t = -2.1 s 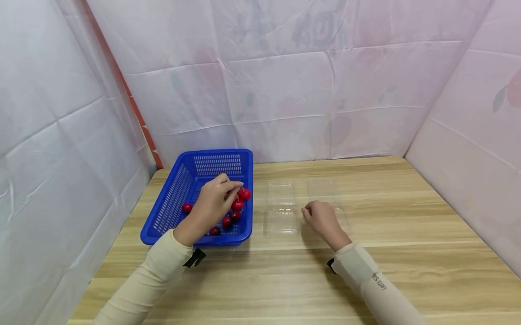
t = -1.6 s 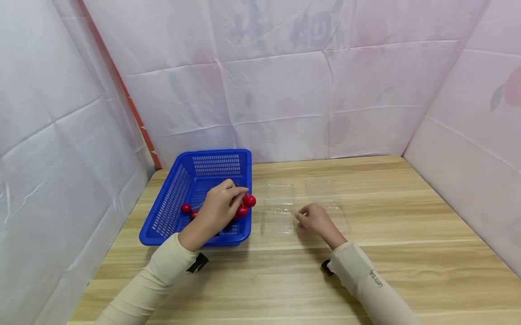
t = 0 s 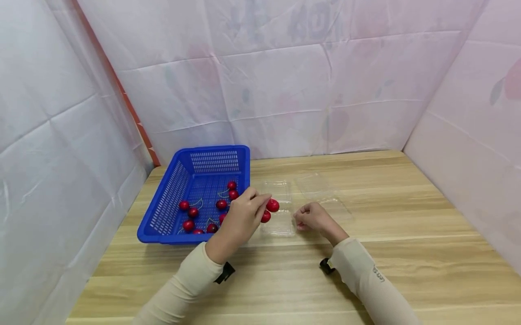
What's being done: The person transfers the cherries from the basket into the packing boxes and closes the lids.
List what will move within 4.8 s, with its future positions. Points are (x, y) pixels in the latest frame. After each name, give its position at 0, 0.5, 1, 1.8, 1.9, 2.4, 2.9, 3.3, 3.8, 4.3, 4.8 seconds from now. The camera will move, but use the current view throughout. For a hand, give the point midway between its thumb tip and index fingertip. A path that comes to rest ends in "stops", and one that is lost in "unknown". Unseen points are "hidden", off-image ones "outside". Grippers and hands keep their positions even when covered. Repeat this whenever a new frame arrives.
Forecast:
pair of red cherries: (269, 210) (282, 214) (286, 218) (281, 223) (281, 223) (287, 222) stops
left hand: (278, 202) (289, 208) (294, 211) (286, 216) (284, 218) (286, 221) (284, 222) (280, 223) (282, 224) (297, 240) (282, 274)

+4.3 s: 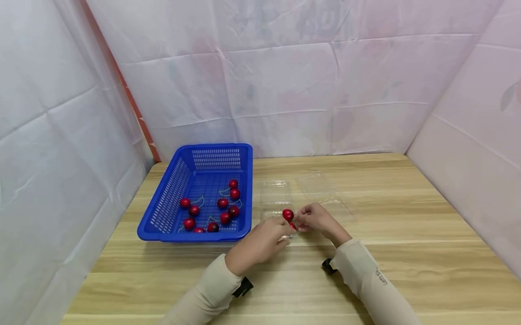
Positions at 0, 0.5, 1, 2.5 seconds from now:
left hand: (300, 241) (285, 276) (250, 255) (238, 177)

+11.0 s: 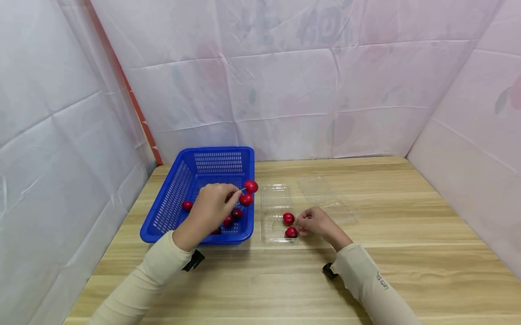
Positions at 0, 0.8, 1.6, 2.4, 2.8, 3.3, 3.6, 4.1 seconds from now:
pair of red cherries: hidden (264, 211) (275, 220) (283, 223) (284, 226) stops

